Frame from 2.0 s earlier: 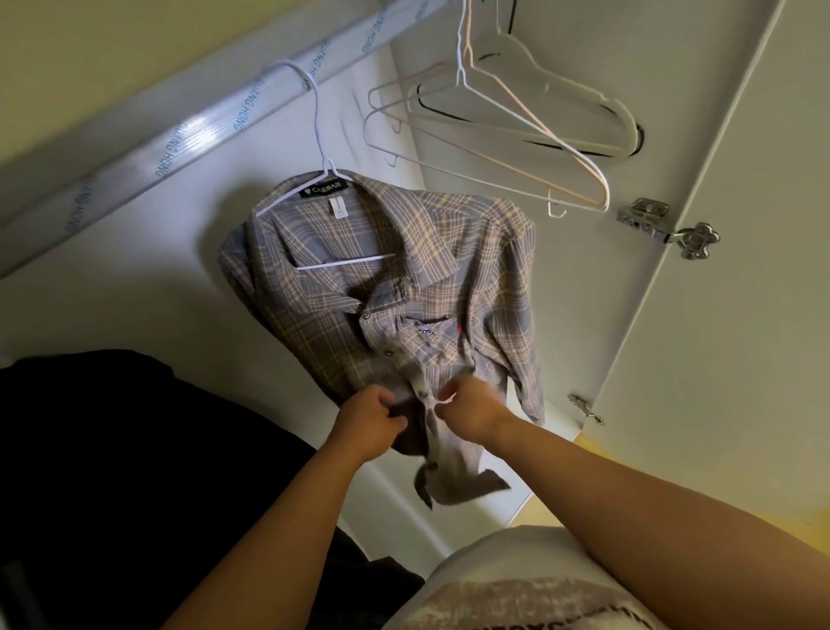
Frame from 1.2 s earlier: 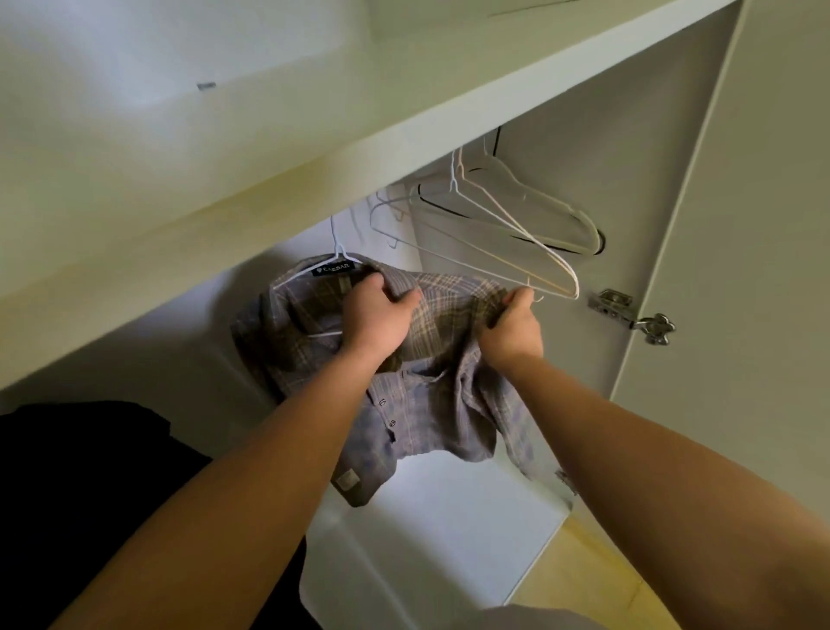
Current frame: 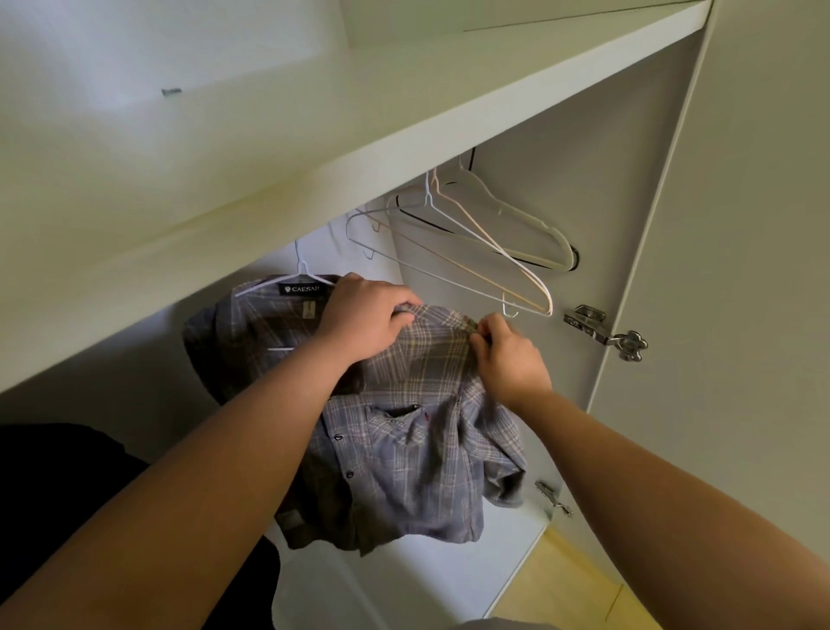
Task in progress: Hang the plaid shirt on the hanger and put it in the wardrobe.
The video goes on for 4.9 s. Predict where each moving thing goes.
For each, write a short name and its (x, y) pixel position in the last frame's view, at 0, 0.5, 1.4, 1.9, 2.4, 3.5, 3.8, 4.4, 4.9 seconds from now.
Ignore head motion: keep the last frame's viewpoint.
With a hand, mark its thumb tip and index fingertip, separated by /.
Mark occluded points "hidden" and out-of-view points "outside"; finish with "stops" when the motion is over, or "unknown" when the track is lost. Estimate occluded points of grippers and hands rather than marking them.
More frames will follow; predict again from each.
plaid shirt: (389, 409) (396, 392) (376, 406) (364, 405) (368, 409) (359, 413) (358, 411) (350, 405) (363, 388)
white wire hanger: (302, 275) (309, 278) (300, 273) (306, 278) (324, 270) (337, 266) (332, 266) (328, 353) (328, 268)
left hand: (416, 312)/(420, 297) (413, 307)/(408, 298) (386, 313)/(410, 313) (288, 307)/(288, 310) (281, 336)/(277, 336) (218, 401)/(221, 401) (222, 390)/(215, 385) (190, 346)/(209, 367) (277, 285)/(279, 310)
right hand: (474, 332)/(482, 339) (492, 307)/(484, 302) (456, 329)/(456, 330) (392, 319)/(394, 298) (268, 319)/(277, 314) (256, 342)/(267, 336) (242, 335)/(257, 337) (301, 271)/(323, 294) (424, 274)/(425, 283)

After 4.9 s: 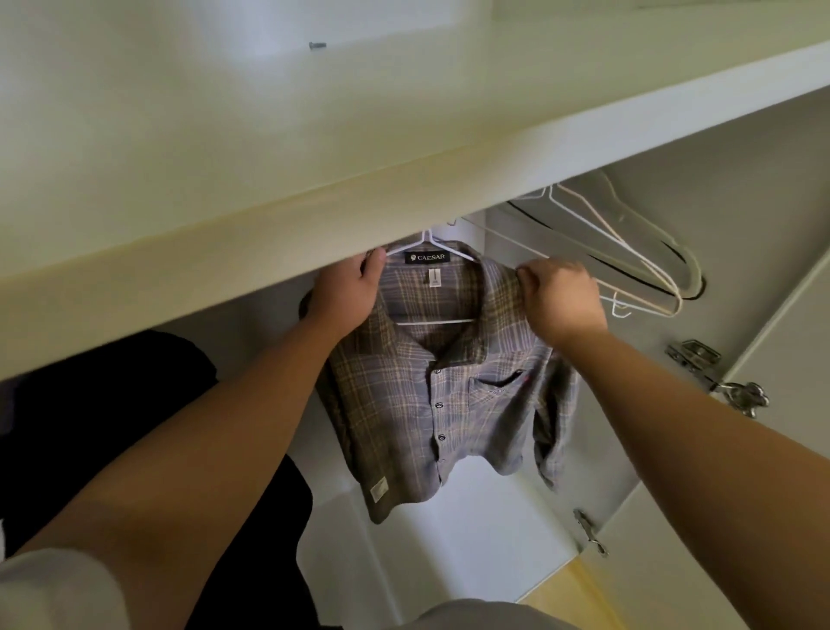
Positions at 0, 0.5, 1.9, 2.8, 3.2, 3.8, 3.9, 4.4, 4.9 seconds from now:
plaid shirt: (434, 370) (436, 380) (350, 522) (303, 368) stops
white wire hanger: (428, 244) (426, 248) (237, 299) (310, 306) stops
white wire hanger: (577, 249) (577, 249) (577, 249) (584, 235) (588, 230) (597, 233) (602, 234) (584, 244) (583, 241)
pink wire hanger: (593, 247) (593, 247) (593, 247) (604, 222) (606, 213) (614, 218) (619, 219) (605, 228) (626, 221)
left hand: (378, 251)/(374, 276) (382, 247)/(383, 246) (245, 266)/(221, 281) (600, 234)/(594, 246) (630, 229)/(617, 241) (616, 231)/(620, 244) (616, 234)/(621, 244) (607, 247)/(605, 249) (613, 244)/(610, 239)
right hand: (528, 270)/(524, 279) (519, 277)/(514, 286) (282, 403)/(304, 395) (676, 300)/(682, 269) (690, 323)/(686, 290) (684, 323)/(675, 315) (681, 324)/(680, 325) (682, 342)/(685, 328) (678, 342)/(680, 327)

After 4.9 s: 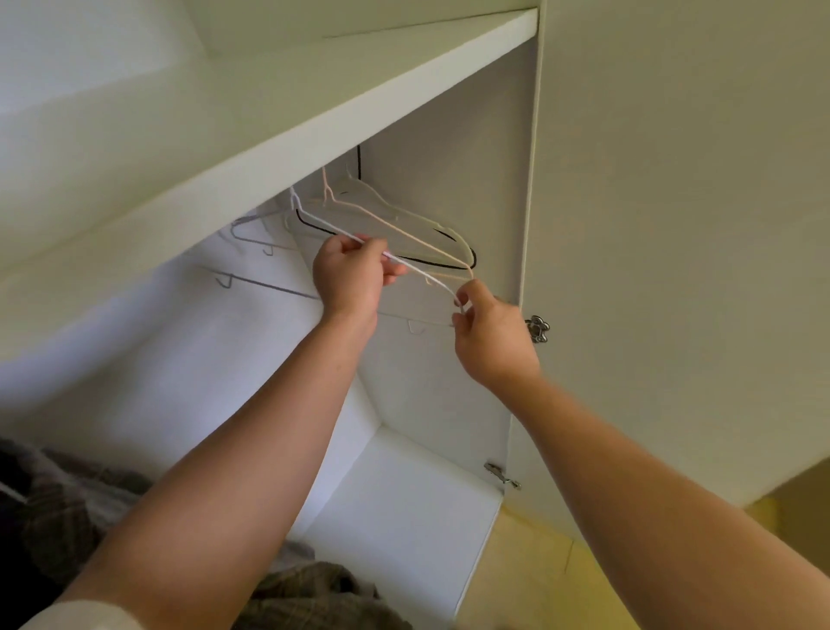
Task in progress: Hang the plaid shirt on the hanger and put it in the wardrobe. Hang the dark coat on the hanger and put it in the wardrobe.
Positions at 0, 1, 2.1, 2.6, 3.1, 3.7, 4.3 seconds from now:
white wire hanger: (335, 264) outside outside outside outside outside outside
left hand: (380, 248)/(375, 245) outside outside outside outside outside outside
right hand: (461, 311)/(459, 299) outside outside outside outside outside outside

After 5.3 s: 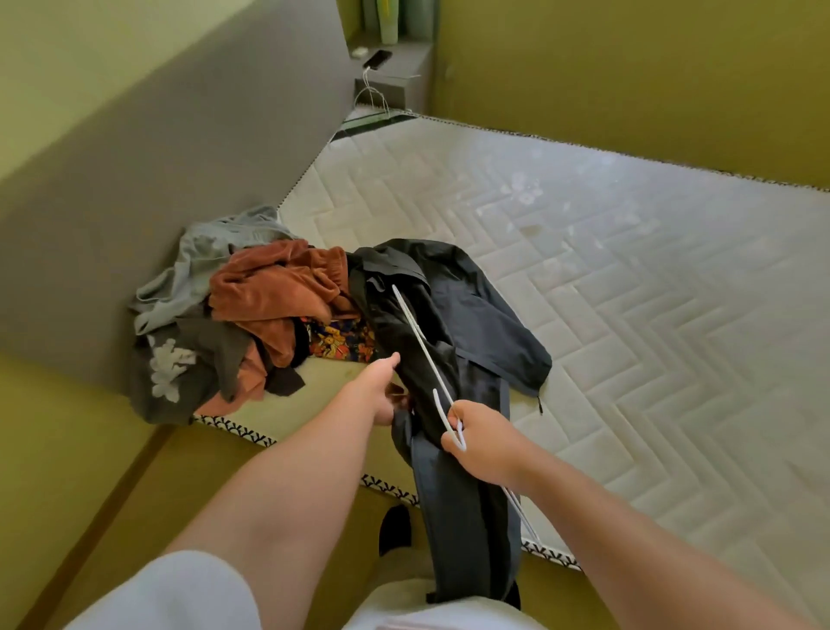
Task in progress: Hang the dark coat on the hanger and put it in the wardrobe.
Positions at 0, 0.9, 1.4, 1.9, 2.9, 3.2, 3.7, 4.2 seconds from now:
white wire hanger: (447, 396) (417, 354) (383, 327) (409, 332) (409, 381) (427, 394) (456, 378) (455, 391)
dark coat: (454, 364) (409, 390) (421, 403) (445, 421) (362, 397) (372, 421) stops
left hand: (407, 353)/(418, 383) (344, 407)/(356, 362) (342, 358)/(383, 412) (394, 355)/(424, 391) (288, 258)/(294, 286) (435, 319)/(438, 334) (449, 324)/(429, 298) (462, 318)/(377, 337)
right hand: (441, 433)/(448, 435) (378, 320)/(390, 344) (355, 366)/(369, 366) (394, 344)/(413, 364) (411, 333)/(414, 368) (421, 300)/(407, 305) (473, 233)/(412, 272) (461, 305)/(419, 312)

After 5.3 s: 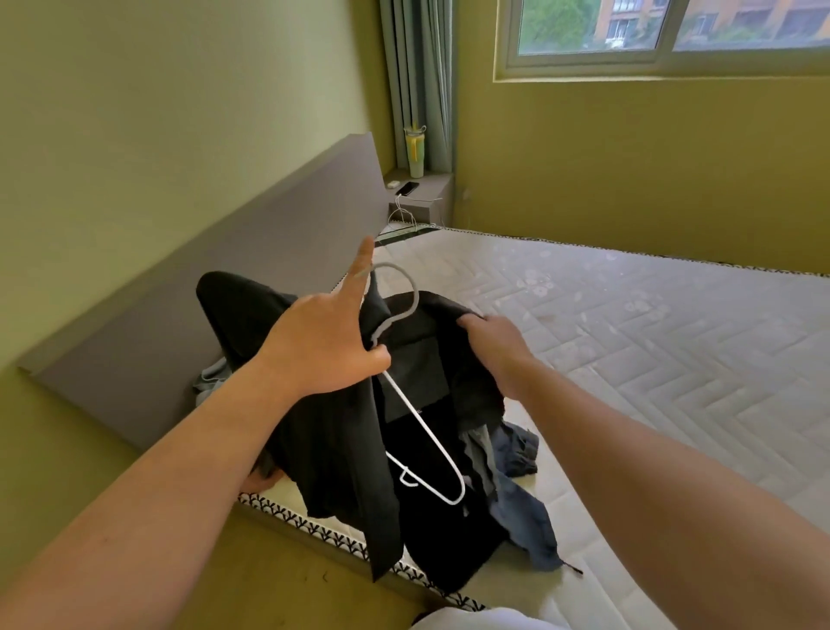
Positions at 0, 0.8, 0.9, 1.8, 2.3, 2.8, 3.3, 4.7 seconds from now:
white wire hanger: (396, 416) (420, 346) (412, 342) (396, 316) (408, 282) (363, 251) (394, 408) hidden
dark coat: (389, 429) (407, 407) (399, 405) (391, 366) (414, 345) (401, 353) (466, 484) hidden
left hand: (389, 349)/(377, 237) (399, 277)/(392, 289) (396, 278)/(389, 288) (404, 277)/(380, 249) (421, 258)/(392, 244) (397, 263)/(367, 269) (419, 363)/(371, 396) unknown
right hand: (458, 319)/(455, 330) (475, 354)/(466, 354) (466, 350)/(459, 351) (450, 294)/(459, 280) (445, 257)/(446, 264) (426, 326)/(406, 293) (452, 387)/(462, 346) unknown

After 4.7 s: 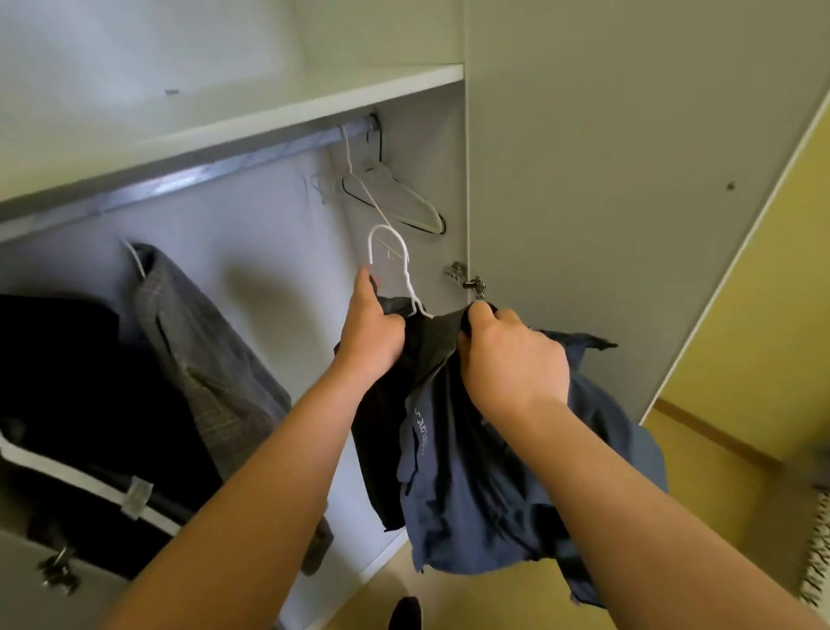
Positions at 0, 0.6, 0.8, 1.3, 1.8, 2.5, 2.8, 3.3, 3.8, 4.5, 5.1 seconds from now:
white wire hanger: (418, 307) (337, 257) (318, 215) (299, 193) (298, 209) (295, 223) stops
dark coat: (486, 442) (348, 361) (331, 331) (326, 289) (320, 302) (310, 292) (305, 291) (305, 304) (304, 300) (313, 314) (324, 312)
left hand: (390, 320)/(367, 264) (298, 263)/(306, 256) (290, 237)/(284, 224) (274, 232)/(268, 204) (278, 232)/(275, 231) (288, 276)/(280, 270) (298, 287)/(288, 268) (303, 294)/(297, 290) (297, 326)/(289, 313) (315, 376)/(312, 383) (320, 407)/(316, 409)
right hand: (467, 323)/(479, 324) (347, 263)/(351, 260) (331, 233)/(332, 223) (329, 209)/(322, 188) (325, 214)/(324, 205) (296, 324)/(313, 308) (275, 338)/(314, 322) (323, 346)/(329, 334) (322, 306)/(337, 308) (362, 357)/(375, 359) (372, 376)/(370, 392)

